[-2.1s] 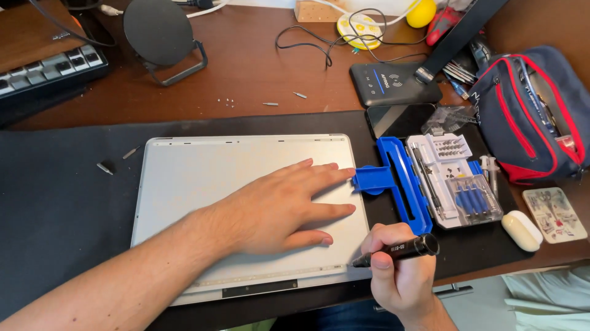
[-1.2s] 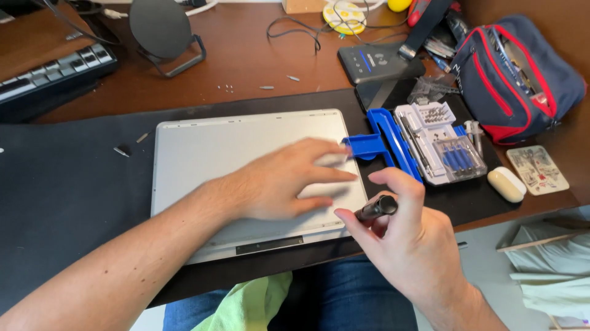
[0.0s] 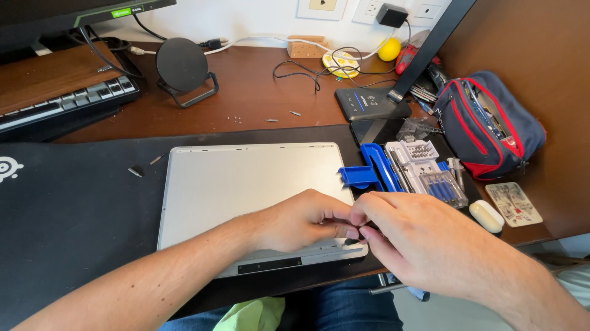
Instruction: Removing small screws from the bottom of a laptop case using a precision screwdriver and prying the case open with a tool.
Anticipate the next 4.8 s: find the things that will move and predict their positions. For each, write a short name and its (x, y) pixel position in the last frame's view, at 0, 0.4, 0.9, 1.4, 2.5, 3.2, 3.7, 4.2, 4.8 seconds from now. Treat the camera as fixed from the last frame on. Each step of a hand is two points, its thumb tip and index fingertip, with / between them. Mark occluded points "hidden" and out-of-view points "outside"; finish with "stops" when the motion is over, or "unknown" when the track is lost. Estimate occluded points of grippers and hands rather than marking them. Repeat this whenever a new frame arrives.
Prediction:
black precision screwdriver: (358, 235) hidden hidden hidden (357, 235) (367, 229) (388, 227) (411, 262) (383, 291)
left hand: (356, 235)/(371, 236) (354, 239)/(361, 237) (360, 240)/(359, 230) (360, 246)/(362, 232) (344, 248)/(347, 244) (351, 248)/(354, 239) (353, 242)/(344, 237) (351, 236)/(355, 242) (343, 243)/(343, 252)
right hand: (362, 234)/(366, 230) (353, 231)/(365, 224) (345, 223)/(368, 216) (345, 233)/(360, 218) (368, 227)/(357, 219) (356, 237)/(354, 219) (393, 217)/(389, 212) (435, 258)/(423, 259) (400, 270)/(394, 281)

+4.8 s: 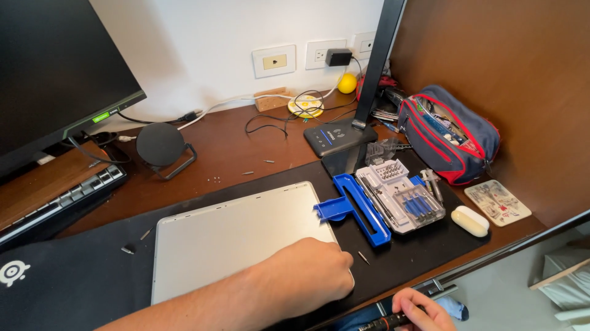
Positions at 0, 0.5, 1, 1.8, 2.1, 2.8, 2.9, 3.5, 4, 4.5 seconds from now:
black precision screwdriver: (389, 322) (393, 326) (364, 204) (306, 161) (308, 161) (299, 167) (298, 167) (268, 210) (184, 288) (181, 292)
small metal screwdriver bit: hidden hidden (176, 235) (248, 207) (282, 190) (267, 195) (267, 193) (248, 248) (177, 321) hidden
left hand: (321, 281)/(324, 290) (323, 276)/(326, 286) (167, 248)/(165, 250) (245, 214)/(246, 216) (276, 197)/(268, 209) (260, 200)/(252, 210) (260, 201)/(254, 208) (223, 246)/(227, 236) (197, 277)/(206, 259) (202, 291)/(203, 256)
right hand: (402, 295)/(398, 308) (404, 299)/(398, 314) (379, 201)/(372, 199) (318, 133)/(308, 151) (323, 134)/(312, 152) (304, 149)/(305, 155) (304, 150)/(303, 157) (267, 192)/(268, 202) (174, 290)/(186, 287) (164, 316)/(182, 300)

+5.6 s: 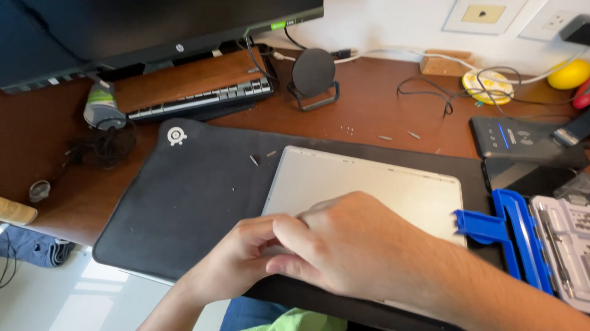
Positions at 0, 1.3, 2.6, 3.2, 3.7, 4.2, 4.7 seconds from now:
black precision screwdriver: hidden hidden hidden (298, 276) (305, 266) (412, 239) (389, 243)
small metal screwdriver bit: hidden hidden hidden hidden hidden (348, 243) (331, 251)
left hand: (303, 265)/(303, 252) (294, 255)/(305, 259) (312, 270)/(296, 247) (299, 267)/(293, 269) (297, 259)/(289, 268) (231, 196)/(231, 201) (217, 188)/(226, 191)
right hand: (276, 267)/(295, 236) (283, 261)/(294, 253) (294, 250)/(304, 242) (293, 256)/(321, 257) (309, 249)/(311, 250) (442, 223)/(427, 227) (414, 225)/(400, 232)

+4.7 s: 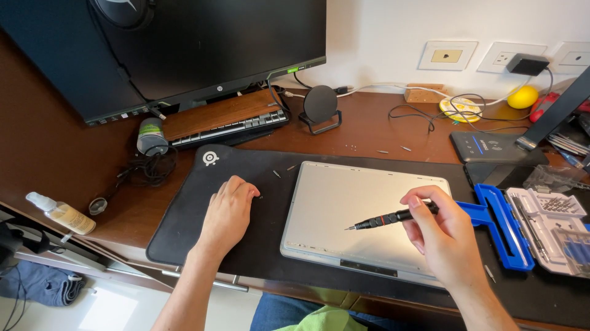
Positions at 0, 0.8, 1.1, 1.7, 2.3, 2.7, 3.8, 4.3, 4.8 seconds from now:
black precision screwdriver: (395, 217) (309, 218) (310, 218) (313, 210) (309, 211) (309, 211) hidden hidden hidden
small metal screwdriver bit: (349, 229) (300, 244) (301, 244) (298, 241) hidden hidden hidden hidden hidden
left hand: (249, 192)/(255, 196) (288, 235)/(300, 227) (288, 234)/(302, 221) (309, 228)/(317, 214) (306, 230)/(313, 220) (305, 230)/(312, 222) (309, 234)/(297, 225) (310, 237)/(302, 231) (313, 237)/(300, 231)
right hand: (412, 200)/(402, 208) (308, 203)/(314, 209) (308, 204)/(315, 208) (305, 201)/(318, 204) (301, 204)/(309, 205) (301, 203)/(307, 206) (283, 219)/(296, 210) (279, 227)/(310, 220) (284, 218)/(310, 214)

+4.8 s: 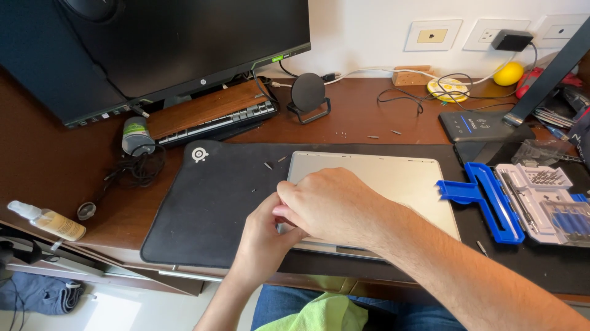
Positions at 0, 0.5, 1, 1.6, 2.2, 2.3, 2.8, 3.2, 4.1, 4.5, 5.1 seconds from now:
black precision screwdriver: hidden hidden hidden hidden (387, 184) (432, 183) (477, 226) (479, 236) (329, 159) (344, 202) (453, 266)
silver laptop: (368, 204) (368, 204) (368, 204) (368, 204) (368, 204) (368, 204) (368, 204) (368, 204) (368, 204) (368, 204) (347, 211)
small metal screwdriver bit: hidden hidden hidden hidden (346, 192) (390, 179) (429, 220) (433, 230) (301, 187) (319, 230) hidden
left hand: (307, 228)/(293, 223) (309, 232)/(304, 221) (303, 229)/(306, 224) (299, 238)/(296, 239) (297, 239)/(295, 242) (299, 238)/(295, 242) (297, 234)/(287, 241) (244, 212)/(238, 217) (236, 205)/(243, 206) (270, 250)/(265, 235) (374, 250)/(352, 237)
right hand: (276, 211)/(302, 205) (292, 210)/(302, 209) (301, 215)/(298, 212) (286, 213)/(302, 214) (413, 159)/(397, 169) (458, 170)/(443, 174) (522, 216)/(490, 208) (517, 229)/(491, 217) (341, 137)/(335, 148) (353, 179)/(349, 193) (494, 245)/(460, 252)

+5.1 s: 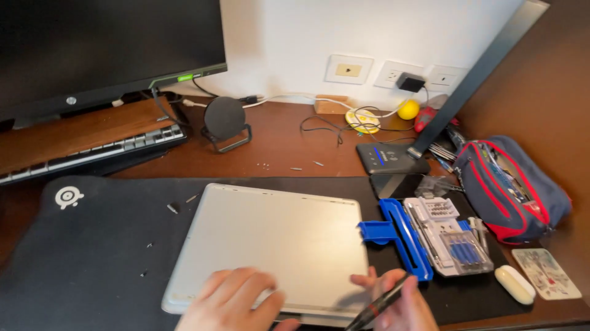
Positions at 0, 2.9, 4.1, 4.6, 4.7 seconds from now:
black precision screwdriver: (378, 305) (438, 310) (308, 218) (326, 235) (355, 248)
silver laptop: (272, 253) (258, 300) (263, 311) (262, 309) (259, 309)
small metal screwdriver bit: hidden hidden (266, 212) (285, 240) (312, 257)
right hand: (411, 280)/(383, 289) (446, 287)/(431, 317) (333, 226)/(311, 211) (348, 234)/(324, 228) (384, 243)/(356, 239)

